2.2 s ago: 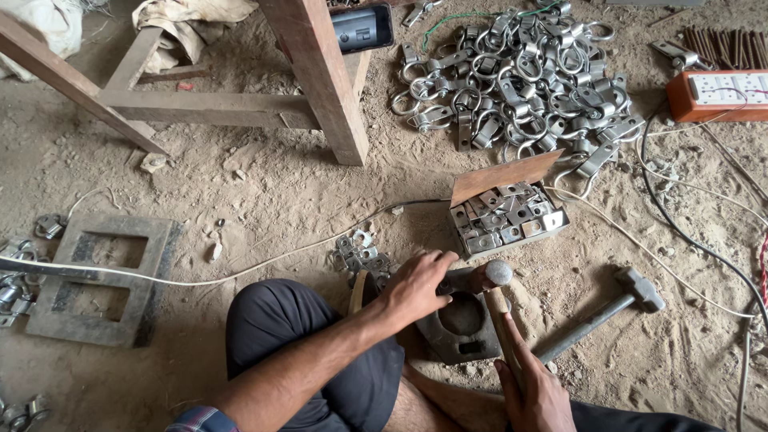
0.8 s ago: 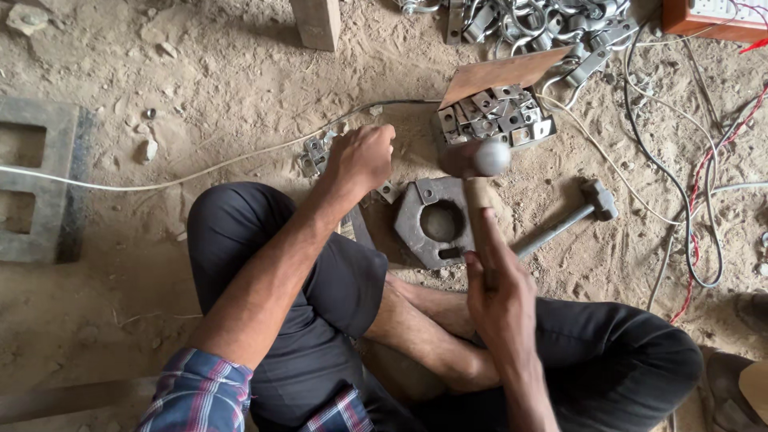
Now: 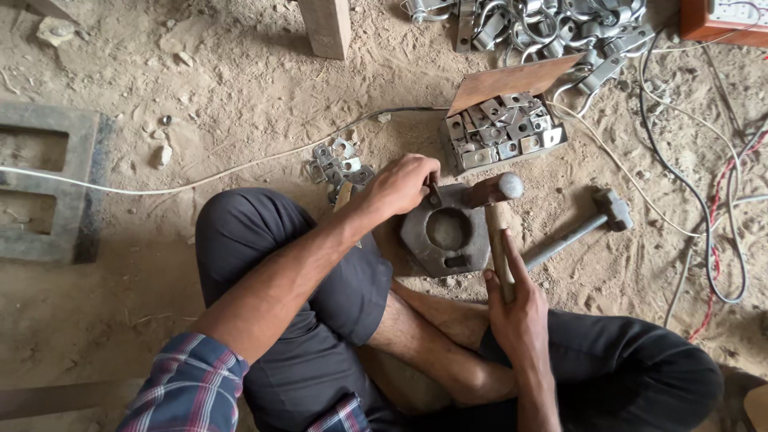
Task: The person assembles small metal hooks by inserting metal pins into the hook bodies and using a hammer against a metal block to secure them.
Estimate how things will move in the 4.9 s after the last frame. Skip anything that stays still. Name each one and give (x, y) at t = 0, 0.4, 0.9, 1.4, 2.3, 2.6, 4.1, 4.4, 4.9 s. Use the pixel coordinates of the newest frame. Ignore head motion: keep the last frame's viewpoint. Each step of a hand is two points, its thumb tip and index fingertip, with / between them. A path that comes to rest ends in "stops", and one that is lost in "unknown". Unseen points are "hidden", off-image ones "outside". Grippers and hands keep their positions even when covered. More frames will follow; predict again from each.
wooden-handled hammer with reddish head: (499, 222) (514, 224) (503, 217) (503, 228) (491, 207) (448, 225) (444, 219) (443, 216) (469, 222)
small metal plate with a hole: (433, 197) (429, 201) (426, 192) (429, 206) (423, 204) hidden hidden hidden (418, 184)
left hand: (424, 190)/(430, 182) (409, 184)/(425, 186) (424, 199)/(433, 184) (425, 208)/(430, 195) (405, 120)/(401, 105) (414, 115)/(399, 102) (397, 113)/(405, 99) (401, 133)/(411, 121) (408, 175)/(419, 163)
right hand: (485, 271)/(508, 228) (497, 269)/(522, 230) (488, 271)/(510, 230) (493, 280)/(515, 238) (482, 273)/(502, 228) (452, 277)/(456, 230) (445, 273)/(451, 223) (450, 274)/(455, 225) (468, 276)/(479, 227)

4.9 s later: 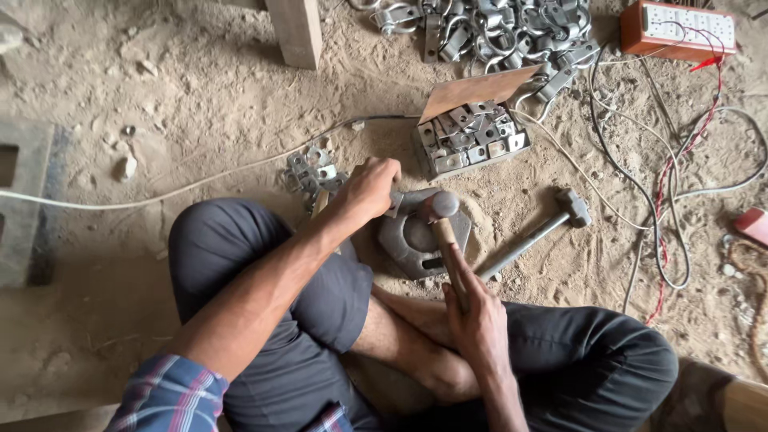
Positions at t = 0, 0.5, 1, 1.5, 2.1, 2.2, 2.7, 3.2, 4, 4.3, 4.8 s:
wooden-handled hammer with reddish head: (445, 235) (444, 242) (454, 232) (448, 234) (452, 237) (451, 238) (448, 243) (447, 235) (458, 206) (417, 221) (457, 228)
small metal plate with a hole: (395, 199) (439, 155) hidden hidden hidden hidden hidden hidden hidden hidden hidden
small metal plate with a hole: hidden hidden hidden hidden hidden hidden (372, 171) (412, 198) (399, 202) stops
left hand: (385, 191)/(395, 179) (431, 157)/(437, 142) (479, 105)/(482, 100) (483, 111)/(481, 106) (333, 184)/(325, 162) (336, 179)/(331, 162) (352, 167)/(354, 156) (400, 204)/(398, 193) (357, 148)/(366, 137) (370, 156)/(377, 147) (402, 220)/(391, 189)
right hand: (446, 287)/(455, 240) (446, 299)/(454, 247) (455, 290)/(462, 237) (451, 293)/(459, 240) (452, 299)/(462, 248) (451, 300)/(461, 249) (449, 301)/(459, 251) (448, 291)/(457, 244) (443, 255)/(455, 217) (422, 272)/(428, 226) (455, 281)/(469, 240)

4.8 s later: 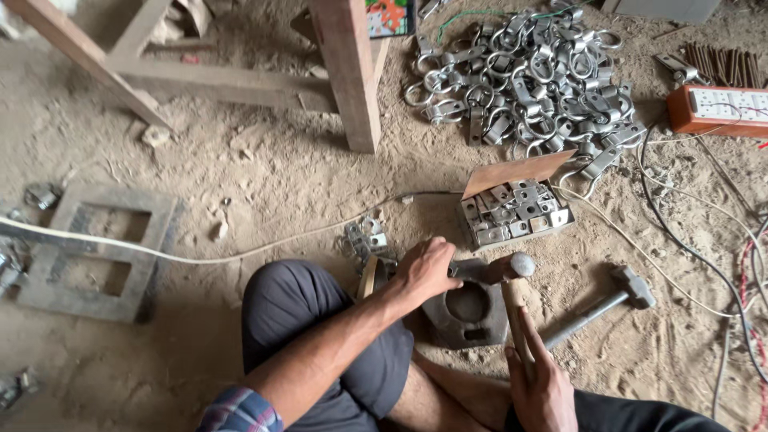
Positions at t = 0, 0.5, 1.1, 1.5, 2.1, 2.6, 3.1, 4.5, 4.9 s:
wooden-handled hammer with reddish head: (512, 296) (515, 295) (516, 294) (514, 295) (516, 295) (518, 299) (511, 278) (518, 293) (525, 290)
small metal plate with a hole: (454, 270) (466, 261) (454, 268) (451, 267) (454, 269) (453, 267) (455, 268) (492, 213) (498, 207)
left hand: (461, 286)/(451, 256) (458, 269)/(459, 258) (451, 269)/(449, 259) (451, 285)/(449, 256) (451, 289)/(448, 254) (457, 280)/(449, 256) (430, 221)/(432, 223) (489, 212)/(491, 204) (497, 208)/(497, 193)
right hand: (511, 351)/(525, 310) (511, 350)/(526, 306) (513, 350)/(526, 302) (509, 354)/(523, 303) (511, 352)/(526, 303) (512, 355)/(524, 304) (507, 337)/(519, 291) (521, 350)/(529, 298) (528, 350)/(536, 298)

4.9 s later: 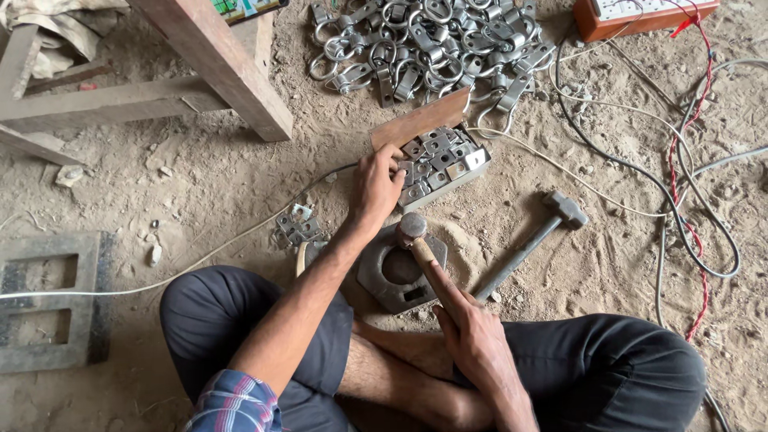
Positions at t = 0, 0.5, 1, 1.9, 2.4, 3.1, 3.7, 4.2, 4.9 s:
wooden-handled hammer with reddish head: (424, 253) (424, 257) (414, 258) (426, 260) (433, 265) (408, 261) stops
left hand: (403, 172)/(398, 157) (379, 170)/(373, 160) (293, 210)/(295, 201) (287, 229)/(279, 213) (288, 239)/(288, 222) (290, 216)/(293, 214) (294, 212)/(290, 212) (296, 205)/(294, 200) (302, 205)/(311, 198)
right hand: (436, 311)/(434, 259) (436, 312)/(434, 262) (428, 316)/(424, 264) (438, 318)/(439, 265) (442, 321)/(443, 270) (419, 320)/(418, 265) stops

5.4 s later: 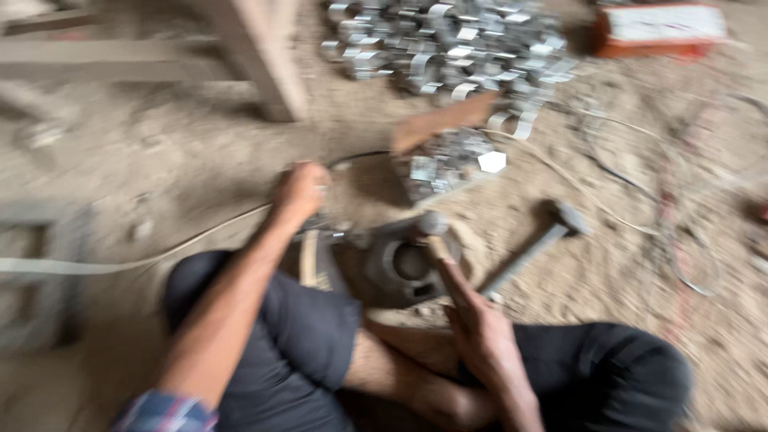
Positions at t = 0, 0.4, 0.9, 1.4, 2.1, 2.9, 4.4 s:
wooden-handled hammer with reddish head: (438, 251) (449, 259) (454, 257) (453, 258) (455, 258) (454, 258) (449, 253)
left hand: (316, 186)/(324, 180) (322, 185)/(328, 177) (324, 185)/(329, 177) (324, 189)/(329, 181) (323, 193)/(329, 181) (327, 189)/(327, 183) (383, 202)/(387, 200)
right hand: (446, 309)/(447, 259) (457, 317)/(462, 263) (459, 316)/(467, 263) (460, 317)/(465, 264) (462, 316)/(469, 264) (461, 317)/(469, 265) (458, 311)/(465, 260)

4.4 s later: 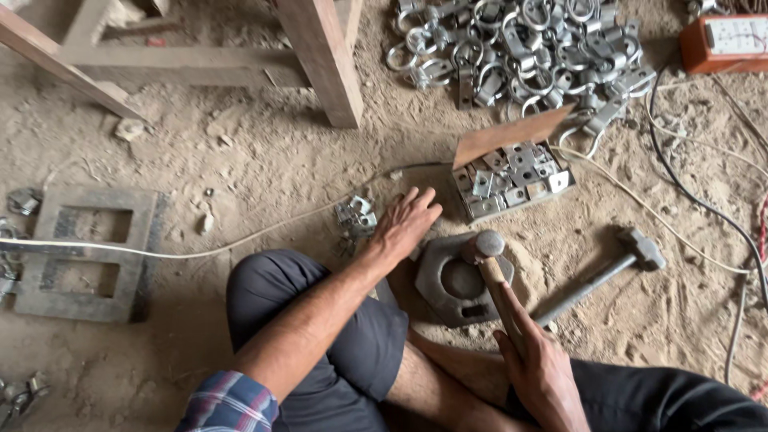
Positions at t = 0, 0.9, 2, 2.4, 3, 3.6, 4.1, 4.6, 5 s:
wooden-handled hammer with reddish head: (492, 274) (494, 275) (518, 241) (476, 256) (516, 258) (529, 275) (539, 276) (537, 288) (526, 293)
small metal plate with a hole: hidden (451, 237) (447, 237) (453, 226) (461, 208) hidden hidden hidden hidden
left hand: (423, 215)/(427, 213) (451, 255)/(447, 236) (405, 198)/(411, 191) (415, 207)/(426, 198) (457, 223)/(452, 199) (517, 159)/(529, 157) (475, 186)/(482, 165) (385, 214)/(384, 202) (379, 218)/(377, 209)
right hand: (498, 335)/(509, 283) (498, 335)/(505, 278) (499, 295)/(519, 255) (479, 313)/(487, 262) (504, 308)/(528, 269) (509, 323)/(533, 285) (514, 309)/(547, 283) (509, 327)/(539, 299) (503, 316)/(531, 294)

